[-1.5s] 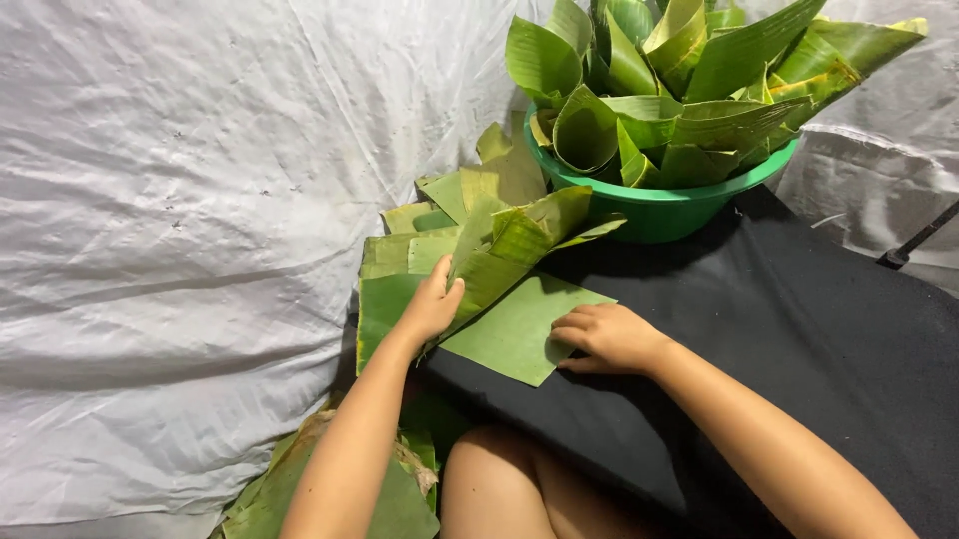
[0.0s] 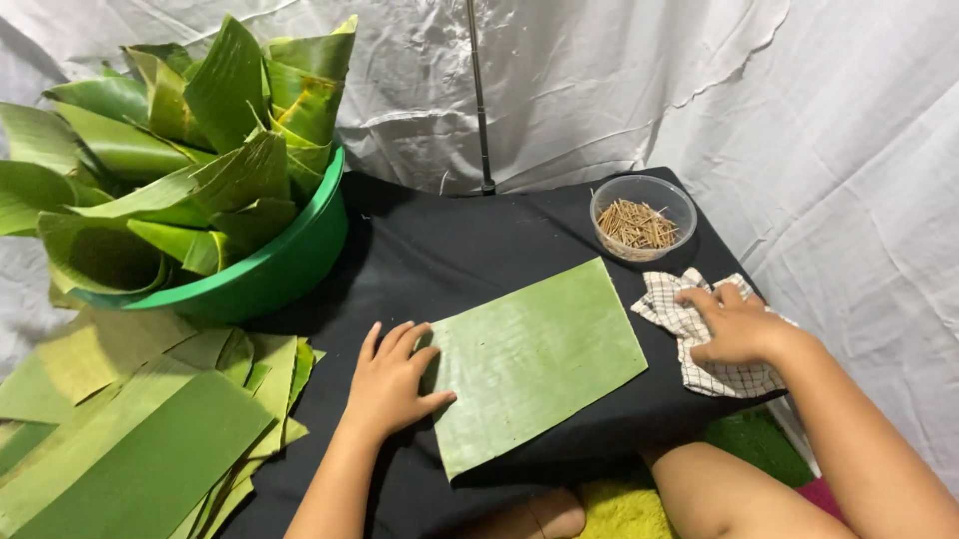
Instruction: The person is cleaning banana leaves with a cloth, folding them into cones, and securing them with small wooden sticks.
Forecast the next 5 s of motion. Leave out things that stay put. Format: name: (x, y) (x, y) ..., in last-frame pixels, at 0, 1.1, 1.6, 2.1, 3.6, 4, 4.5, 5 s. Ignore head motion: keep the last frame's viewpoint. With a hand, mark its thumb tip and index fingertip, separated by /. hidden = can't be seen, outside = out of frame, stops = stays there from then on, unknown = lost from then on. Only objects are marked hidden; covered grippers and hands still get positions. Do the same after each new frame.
rectangular banana leaf piece: (532, 364) (532, 364) (532, 364) (532, 364) (482, 360) (507, 339) stops
white checkered cloth: (707, 332) (552, 315) (470, 376) (612, 353) (714, 319) (715, 317) (670, 310) (452, 348)
left hand: (449, 395)/(432, 349) (437, 432)/(408, 352) (408, 421)/(414, 363) (433, 433)/(412, 355) (344, 325)/(360, 317) (423, 375)/(405, 345) (423, 433)/(407, 363) (408, 421)/(413, 375)
right hand: (700, 355)/(681, 296) (560, 335)/(547, 286) (443, 430)/(422, 365) (613, 370)/(592, 337) (603, 340)/(582, 311) (630, 296)/(623, 282) (670, 289)/(676, 246) (427, 369)/(414, 325)

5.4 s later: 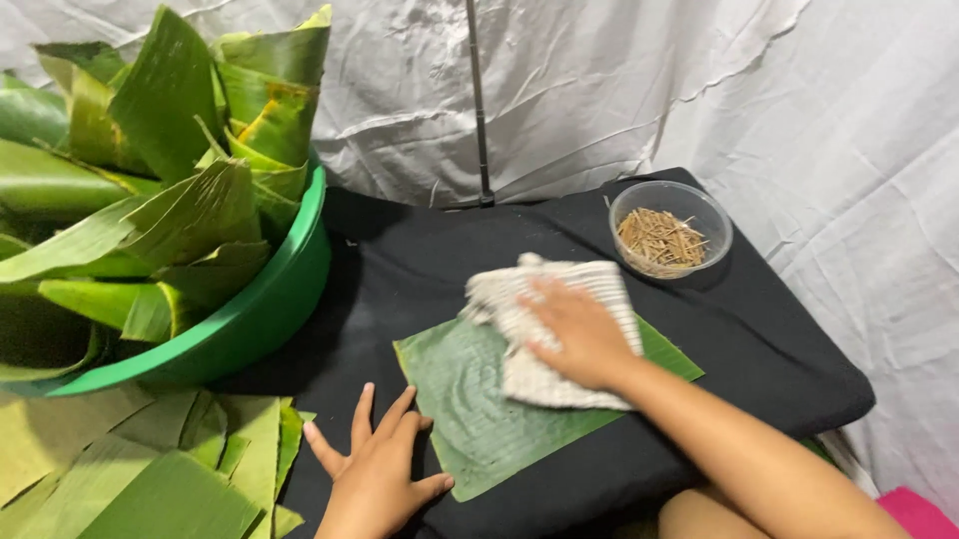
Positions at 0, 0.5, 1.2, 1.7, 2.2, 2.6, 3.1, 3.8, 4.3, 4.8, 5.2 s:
rectangular banana leaf piece: (517, 407) (517, 407) (517, 407) (517, 407) (517, 407) (533, 366) (521, 359) (563, 412) (546, 411) (536, 408) (523, 392)
white checkered cloth: (557, 332) (466, 401) (609, 341) (522, 425) (749, 371) (780, 368) stops
left hand: (448, 486)/(424, 433) (427, 487)/(413, 435) (444, 490)/(418, 439) (437, 490)/(415, 434) (439, 485)/(416, 427) (475, 483)/(479, 421) (441, 445)/(463, 414) (458, 437)/(432, 374) (476, 430)/(457, 379) (464, 449)/(463, 399) (446, 428)/(458, 403)
right hand: (527, 343)/(521, 295) (442, 431)/(417, 381) (586, 340)/(573, 303) (499, 456)/(469, 415) (744, 348)/(727, 328) (665, 389)/(652, 347) (666, 387)/(653, 371) (631, 284)/(631, 272) (605, 331)/(605, 324) (591, 337)/(588, 328) (579, 398)/(572, 388)

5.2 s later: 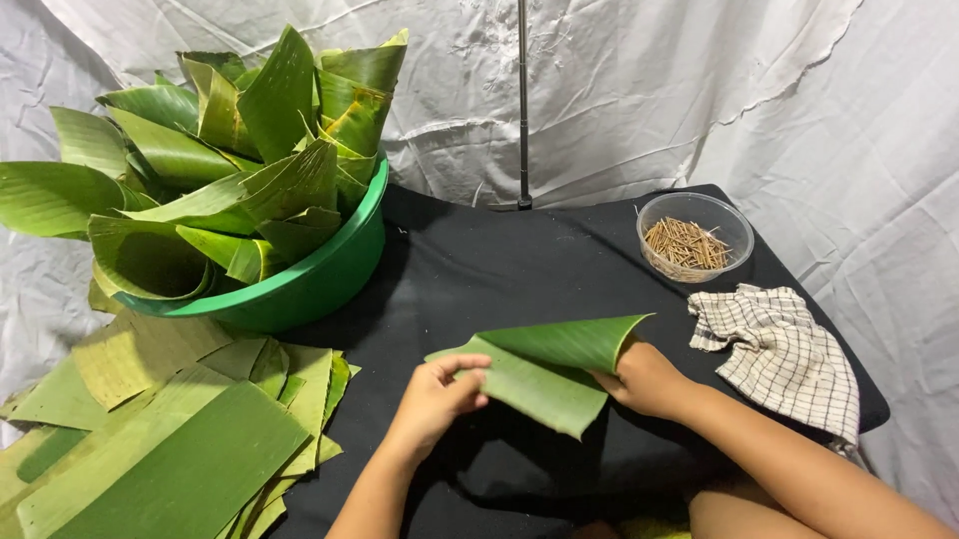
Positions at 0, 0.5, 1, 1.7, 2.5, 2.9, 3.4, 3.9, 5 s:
rectangular banana leaf piece: (547, 364) (552, 386) (543, 400) (484, 406) (545, 376) (558, 382) (556, 376) (581, 362) (543, 374)
left hand: (478, 382)/(490, 364) (506, 433)/(521, 348) (518, 395)/(546, 410) (520, 378)/(549, 391) (489, 409)/(478, 329) (474, 398)/(474, 328) (478, 390)/(453, 329) (519, 406)/(496, 323) (528, 439)/(538, 418)
right hand: (597, 375)/(592, 367) (592, 427)/(571, 425) (578, 431)/(555, 395) (585, 327)/(565, 348) (636, 293)/(635, 266) (606, 309)/(598, 288) (578, 360)/(571, 346) (573, 373)/(561, 372) (575, 431)/(562, 408)

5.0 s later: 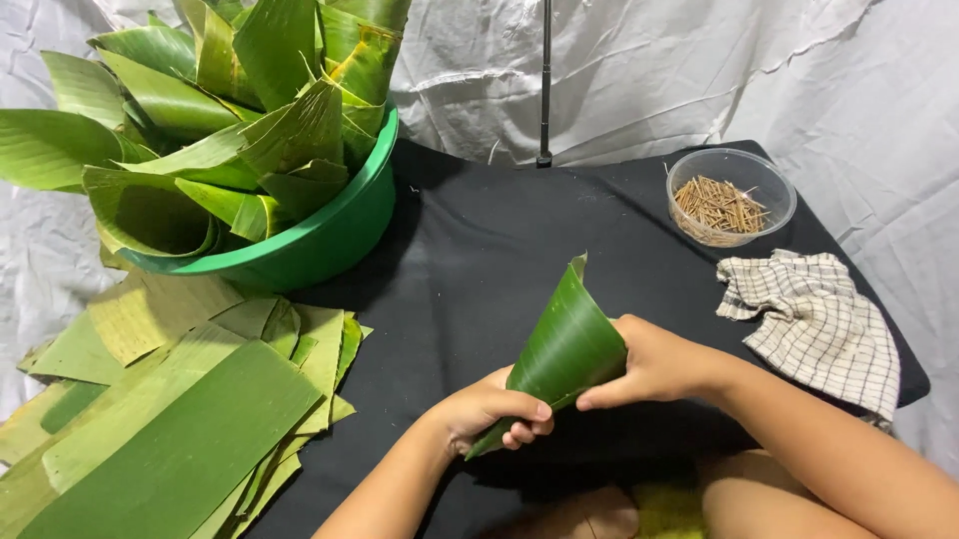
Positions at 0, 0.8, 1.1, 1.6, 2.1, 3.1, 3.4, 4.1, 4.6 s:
rectangular banana leaf piece: (557, 352) (570, 361) (575, 368) (570, 351) (553, 337) (644, 198) (646, 194) (656, 189) (668, 180)
left hand: (541, 413)/(552, 391) (559, 404)/(550, 338) (555, 382)/(563, 356) (560, 390)/(551, 350) (524, 364)/(544, 356) (635, 213)/(647, 219) (636, 212)/(645, 219) (646, 206)/(658, 210) (650, 210)/(667, 208)
right hand: (591, 406)/(578, 382) (589, 392)/(577, 366) (586, 369)/(583, 353) (587, 379)/(575, 343) (735, 228)/(733, 223) (705, 249)/(696, 242) (715, 231)/(703, 222) (694, 209)/(696, 202) (692, 212)/(693, 211)

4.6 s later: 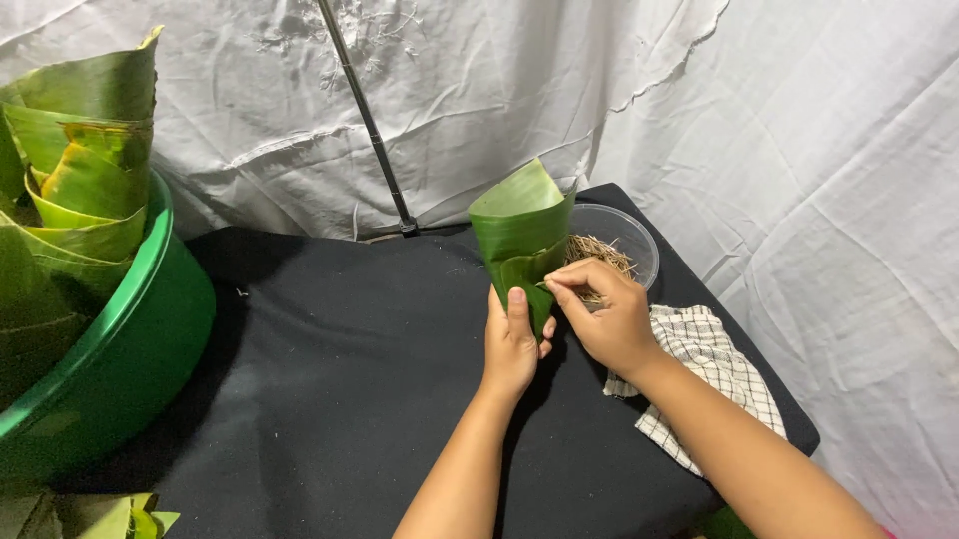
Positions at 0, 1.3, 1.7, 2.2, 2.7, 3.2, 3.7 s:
rectangular banana leaf piece: (524, 247) (518, 296) (516, 300) (524, 303) (527, 307) (548, 313) (489, 279)
small wooden stick: (541, 284) (570, 305) (565, 305) (578, 312) (576, 317) (565, 321) (507, 294)
left hand: (510, 285)/(530, 276) (562, 333)/(535, 299) (570, 327)/(542, 300) (567, 335)/(550, 305) (565, 333)/(551, 311) (545, 311)/(527, 305) (435, 279)/(405, 274)
right hand: (552, 284)/(552, 284) (576, 310)/(581, 308) (569, 307)/(575, 307) (582, 309)/(582, 307) (582, 311)/(581, 310) (596, 335)/(582, 299) (581, 298)/(588, 294)

